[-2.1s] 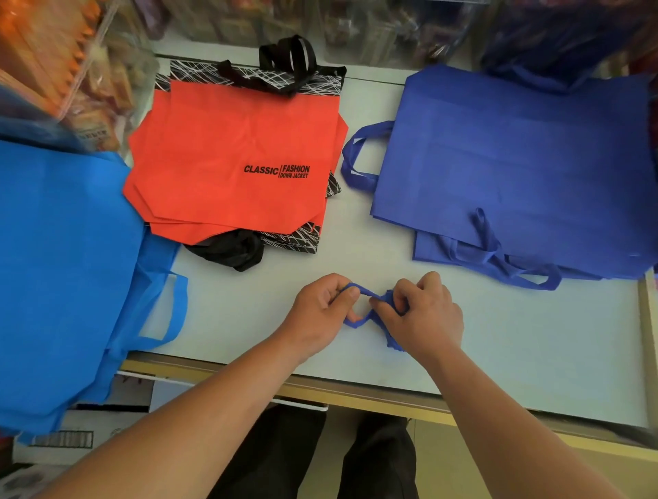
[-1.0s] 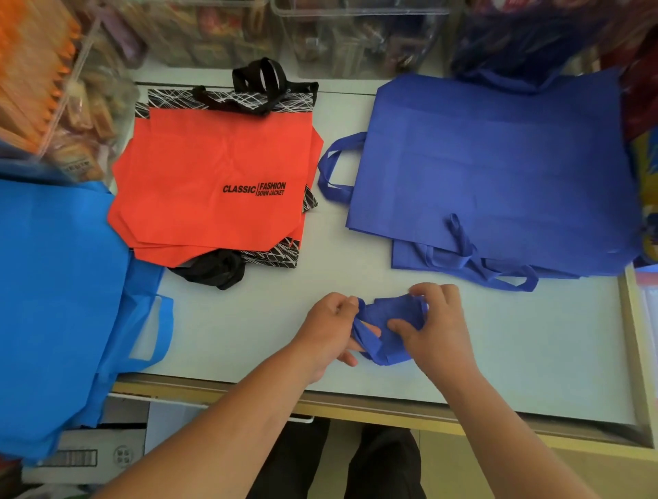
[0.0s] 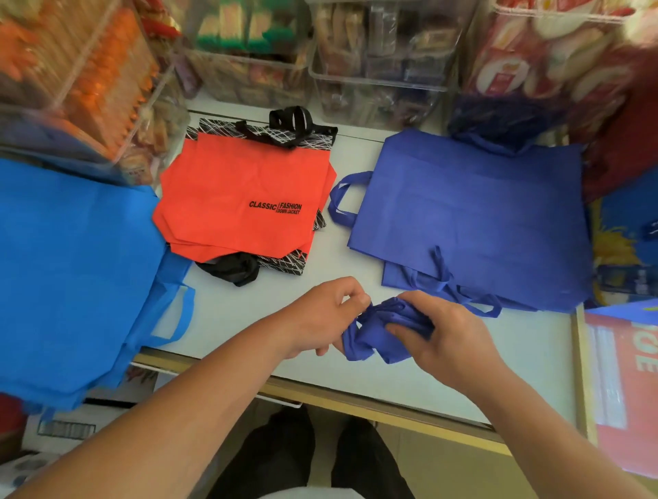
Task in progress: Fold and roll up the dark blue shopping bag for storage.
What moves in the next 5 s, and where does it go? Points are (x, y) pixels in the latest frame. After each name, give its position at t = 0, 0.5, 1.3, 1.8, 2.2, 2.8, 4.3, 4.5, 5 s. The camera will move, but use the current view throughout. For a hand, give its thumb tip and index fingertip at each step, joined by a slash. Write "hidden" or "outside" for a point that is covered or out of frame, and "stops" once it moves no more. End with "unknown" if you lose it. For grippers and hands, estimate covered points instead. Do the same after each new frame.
dark blue shopping bag: (389, 327) (429, 337) (421, 329) (425, 342) (412, 339) (413, 337) (410, 362) (415, 364) (406, 355)
left hand: (365, 297)/(364, 311) (408, 296)/(424, 313) (403, 321)/(413, 312) (425, 316)/(409, 314) (400, 316)/(396, 315) (383, 314)/(384, 329) (392, 335)/(387, 341) (392, 335)/(387, 339) (389, 338)/(395, 322)
right hand: (393, 329)/(391, 311) (415, 347)/(433, 339) (411, 321)/(433, 323) (413, 342)/(416, 323) (405, 340)/(404, 320) (411, 348)/(405, 338) (409, 334)/(409, 348) (415, 330)/(418, 351) (406, 331)/(391, 327)

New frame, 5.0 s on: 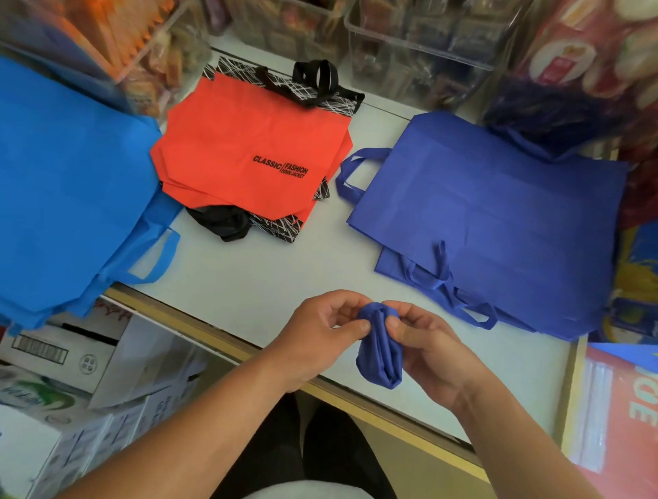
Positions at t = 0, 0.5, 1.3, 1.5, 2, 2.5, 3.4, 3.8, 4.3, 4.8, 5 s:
dark blue shopping bag: (379, 346) (374, 335) (364, 316) (369, 310) (380, 308) (386, 298) (396, 307) (417, 336) (537, 406) (529, 428) (530, 433)
left hand: (366, 324)/(376, 309) (376, 308)/(377, 299) (361, 291)/(357, 283) (371, 285)/(369, 280) (363, 298)/(374, 302) (400, 331)/(382, 287) (371, 306)/(370, 299) (407, 344)/(398, 329) (515, 407)/(506, 391) (512, 421)/(495, 410) (468, 384)/(464, 385)
right hand: (386, 320)/(372, 314) (388, 309)/(372, 307) (371, 306)/(372, 305) (377, 303)/(385, 306) (383, 297)/(392, 299) (398, 298)/(399, 279) (376, 305)/(381, 285) (405, 332)/(416, 306) (523, 408)/(529, 390) (525, 429)/(527, 391) (528, 425)/(530, 388)

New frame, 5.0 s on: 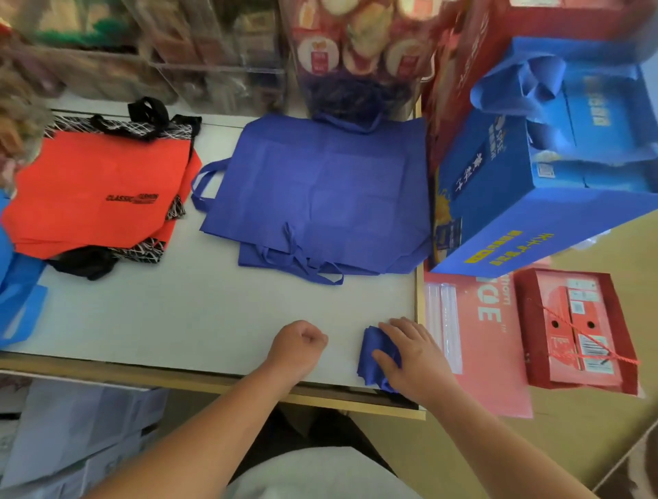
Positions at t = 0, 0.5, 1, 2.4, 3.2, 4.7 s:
dark blue shopping bag: (376, 357) (363, 351) stops
dark blue shopping bag: (324, 193) (324, 193) (302, 182) (241, 261) (233, 285) (247, 298)
left hand: (325, 334)/(324, 337) (222, 226)/(209, 218) (190, 185)/(193, 203) (145, 322)/(148, 322) (112, 350)/(138, 317) (148, 297)/(137, 279)
right hand: (376, 351)/(380, 321) (301, 254)/(302, 274) (245, 252)/(269, 221) (193, 295)/(217, 276) (212, 307)/(234, 291) (279, 264)/(289, 263)

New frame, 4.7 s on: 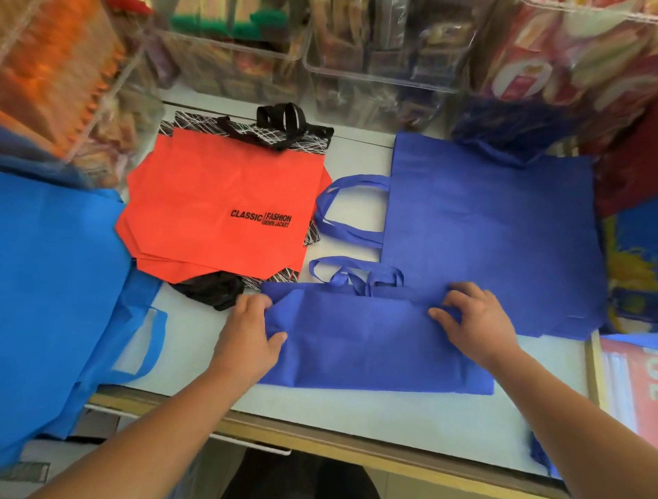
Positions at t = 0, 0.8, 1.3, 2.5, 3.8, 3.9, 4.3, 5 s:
dark blue shopping bag: (372, 340) (365, 364) (362, 362) (351, 340) (362, 328) (363, 327) (380, 324) (378, 324)
left hand: (281, 336)/(271, 314) (335, 393)/(339, 331) (339, 409)/(341, 332) (293, 328)/(293, 327) (338, 352)/(342, 317) (337, 351)/(337, 316) (348, 335)/(344, 299) (331, 336)/(337, 308)
right hand: (433, 313)/(445, 313) (367, 297)/(361, 295) (411, 292)/(412, 271) (383, 333)/(377, 328) (389, 277)/(388, 281) (383, 308)/(394, 302) (440, 306)/(447, 307) (459, 293)/(467, 284)

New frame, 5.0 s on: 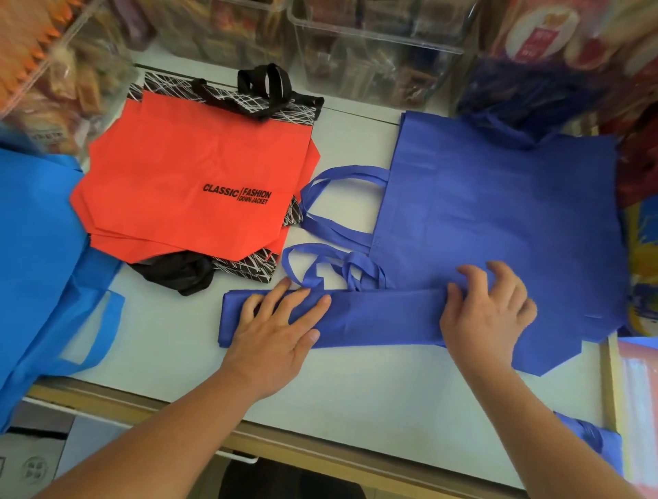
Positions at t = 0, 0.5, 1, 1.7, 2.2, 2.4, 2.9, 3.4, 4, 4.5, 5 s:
dark blue shopping bag: (365, 317) (325, 317) (328, 338) (375, 381) (364, 350) (366, 348) (360, 345) (368, 343) (369, 337) (375, 327) (365, 333)
left hand: (310, 329)/(319, 297) (265, 321)/(281, 296) (284, 354)/(268, 358) (327, 386)/(322, 368) (324, 388)/(329, 349) (317, 374)/(304, 337) (254, 359)/(270, 336) (314, 397)/(346, 376) (354, 385)/(361, 356) (376, 307)/(358, 302) (363, 326)/(357, 281)
right hand: (458, 284)/(468, 274) (343, 308)/(368, 276) (354, 313)/(370, 284) (365, 388)/(360, 388) (377, 313)/(397, 311) (375, 312)/(400, 299) (374, 310)/(407, 291) (367, 309)/(392, 286) (381, 291)/(396, 299) (381, 302)/(385, 300) (375, 299)/(381, 299)

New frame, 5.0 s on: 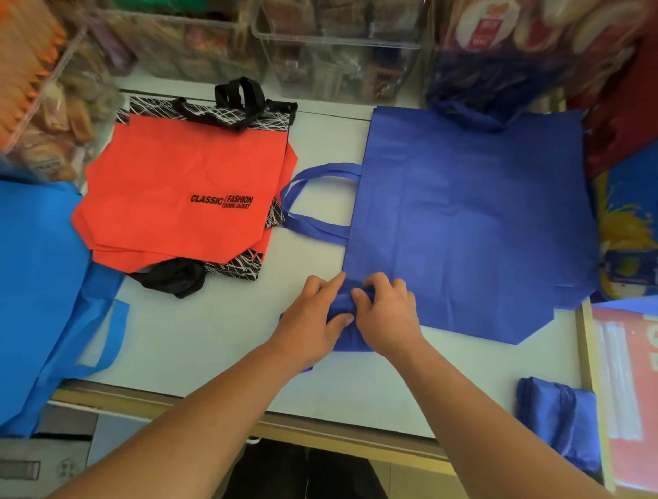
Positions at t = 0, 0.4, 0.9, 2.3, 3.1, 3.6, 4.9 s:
dark blue shopping bag: (350, 319) (348, 356) (184, 488) (334, 260) (254, 345) (276, 351) (198, 367)
left hand: (347, 313)/(340, 272) (333, 325)/(345, 293) (151, 412)/(179, 357) outside (124, 263)/(117, 300) (210, 326)/(214, 344) (178, 350)/(179, 335)
right hand: (356, 287)/(362, 287) (348, 312)/(349, 311) (156, 397)/(191, 392) (330, 150)/(358, 184) (245, 320)/(256, 290) (270, 359)/(279, 341) (176, 336)/(204, 326)

